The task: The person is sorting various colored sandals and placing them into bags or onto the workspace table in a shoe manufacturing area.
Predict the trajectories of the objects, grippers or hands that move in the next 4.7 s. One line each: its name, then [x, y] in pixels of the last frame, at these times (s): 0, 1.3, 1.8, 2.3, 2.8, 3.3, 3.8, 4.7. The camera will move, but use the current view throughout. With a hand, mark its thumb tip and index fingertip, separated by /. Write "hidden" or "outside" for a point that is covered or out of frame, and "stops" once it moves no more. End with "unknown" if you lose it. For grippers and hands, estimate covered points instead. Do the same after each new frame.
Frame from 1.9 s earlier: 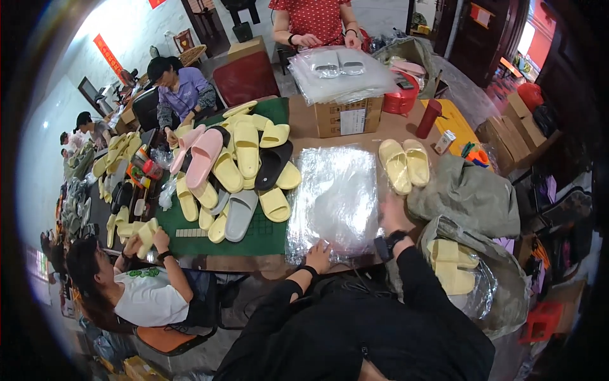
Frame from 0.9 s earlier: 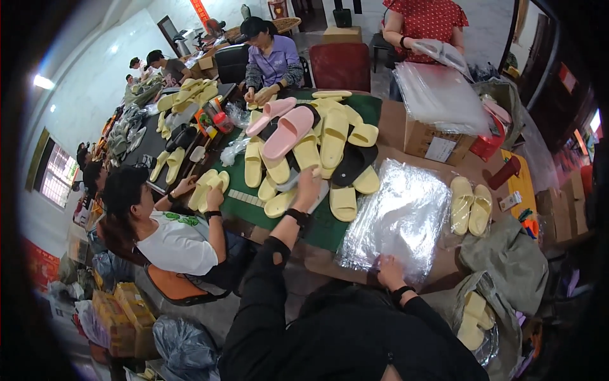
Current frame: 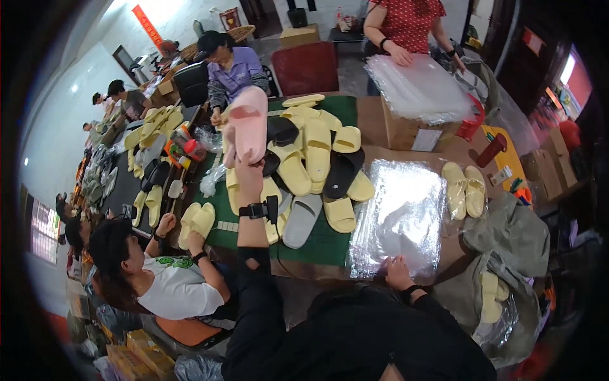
pair of pink sandals: [246, 126] [401, 218] [398, 220] [397, 216] stops
clear plastic bag: [399, 217] [399, 217] [394, 218] [396, 214] [392, 216] [394, 214] [390, 213] [387, 210]
left hand: [255, 151]/[250, 144] [400, 263]/[397, 255] [382, 273]/[378, 268] [379, 273]/[384, 258] [378, 275]/[378, 268] [378, 273]/[381, 266] [379, 275]/[386, 262] [379, 268]/[384, 259]
right hand: [388, 277]/[392, 258] [416, 240]/[427, 232] [397, 243]/[402, 231] [390, 227]/[394, 221] [383, 233]/[387, 220] [386, 230]/[391, 225] [386, 233]/[391, 221] [390, 223]/[395, 219]

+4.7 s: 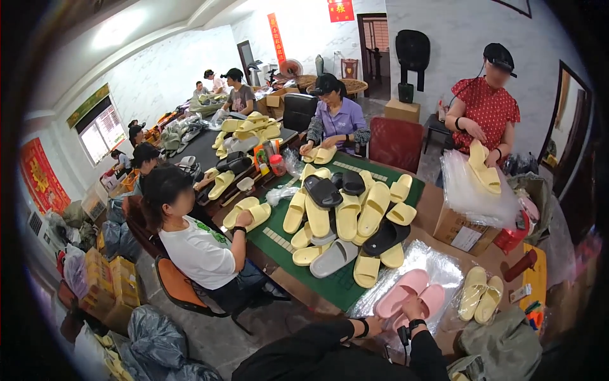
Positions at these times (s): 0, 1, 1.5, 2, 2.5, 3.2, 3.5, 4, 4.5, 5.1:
pair of pink sandals: [411, 296] [393, 354] [408, 342] [414, 335] [423, 305] [412, 295] [412, 296] stops
clear plastic bag: [407, 291] [422, 295] [415, 296] [417, 298] [416, 296] [410, 300] stops
left hand: [373, 335]/[382, 330] [398, 314]/[405, 308] [393, 310]/[401, 302] [388, 328]/[406, 322] [371, 340]/[394, 339] [358, 320]/[365, 310] [372, 318]/[366, 320] [362, 313]/[360, 315] [362, 312]/[359, 315] [361, 308]/[362, 311]
right hand: [403, 300]/[409, 300] [406, 359]/[401, 358] [405, 350]/[407, 350] [403, 343]/[408, 342] [408, 312]/[416, 308] [423, 357]/[425, 357] [427, 337]/[422, 343] [419, 342]/[418, 345] [421, 346]/[420, 348] [424, 343]/[424, 343]

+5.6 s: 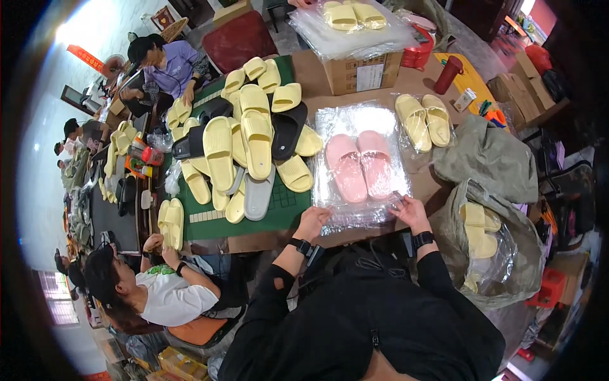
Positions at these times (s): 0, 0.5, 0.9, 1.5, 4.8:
pair of pink sandals: [360, 166] [364, 171] [370, 171] [381, 171] [430, 103]
clear plastic bag: [360, 170] [363, 173] [368, 173] [381, 174] [430, 105]
left hand: [324, 210]/[321, 211] [338, 216]/[339, 211] [356, 216]/[357, 213] [352, 223]/[356, 212] [266, 237]/[269, 232]
right hand: [405, 195]/[402, 195] [410, 197]/[403, 194] [400, 196]/[393, 198] [400, 192]/[399, 189] [306, 206]/[303, 200]

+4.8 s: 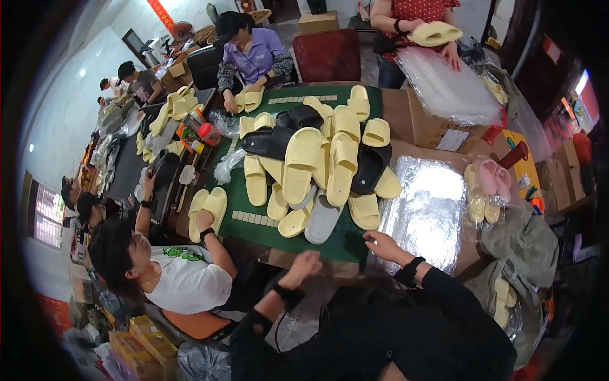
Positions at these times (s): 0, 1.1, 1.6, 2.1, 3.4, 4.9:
pair of yellow sandals: [342, 169] [363, 160] [439, 212] [449, 237] [443, 285] [473, 270]
clear plastic bag: [422, 214] [422, 214] [422, 214] [422, 214] [422, 216] [434, 220]
left hand: [311, 265]/[314, 260] [354, 162]/[361, 163] [417, 207]/[425, 210] [428, 233]/[432, 229] [391, 266]/[399, 260] [420, 251]/[425, 246]
right hand: [363, 246]/[360, 239] [407, 264]/[409, 255] [427, 238]/[429, 227] [436, 239]/[432, 234] [439, 277]/[432, 276] [440, 268]/[442, 269]

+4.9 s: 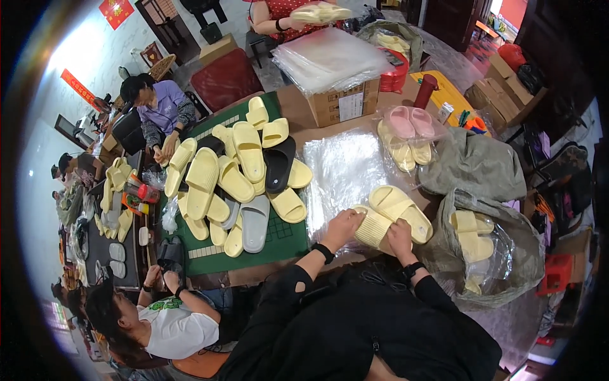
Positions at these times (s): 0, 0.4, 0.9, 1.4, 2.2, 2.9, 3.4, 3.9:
pair of yellow sandals: [390, 221] [370, 212] [355, 204] [351, 189] [351, 189] [351, 189] [351, 184] [352, 178]
left hand: [357, 221]/[361, 215] [364, 238]/[372, 232] [356, 240]/[362, 233] [356, 242]/[359, 238] [356, 243]/[360, 239] [333, 246]/[333, 242] [334, 230]/[332, 231] [315, 214]/[317, 216]
right hand: [389, 230]/[392, 231] [372, 230]/[375, 221] [363, 231]/[366, 220] [373, 238]/[377, 232] [359, 240]/[359, 227] [404, 214]/[406, 214] [392, 207]/[395, 212] [402, 195]/[400, 195]

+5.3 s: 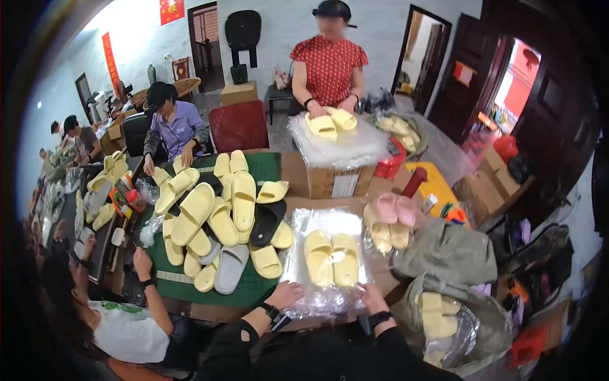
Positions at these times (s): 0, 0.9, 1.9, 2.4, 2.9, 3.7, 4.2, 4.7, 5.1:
pair of yellow sandals: [332, 258] [340, 260] [360, 256] [375, 218] [390, 216] [393, 210] stops
clear plastic bag: [328, 263] [338, 265] [355, 261] [372, 223] [390, 219] stops
yellow sandal: [193, 213] [193, 213] [193, 213] [193, 213] [193, 213] [193, 213] [193, 213] [197, 210] [198, 201]
left hand: [296, 283]/[300, 279] [336, 290]/[340, 287] [320, 304]/[322, 291] [321, 308]/[322, 296] [324, 304]/[326, 289] [284, 273]/[280, 258] [222, 231]/[205, 221] [203, 215]/[190, 216] [204, 204]/[201, 205]
right hand: [362, 283]/[360, 280] [371, 285]/[360, 290] [372, 274]/[379, 264] [384, 237]/[393, 229] [388, 236]/[392, 234] [397, 243]/[412, 245] [329, 292]/[328, 286] [321, 304]/[321, 293] [319, 305]/[321, 294]

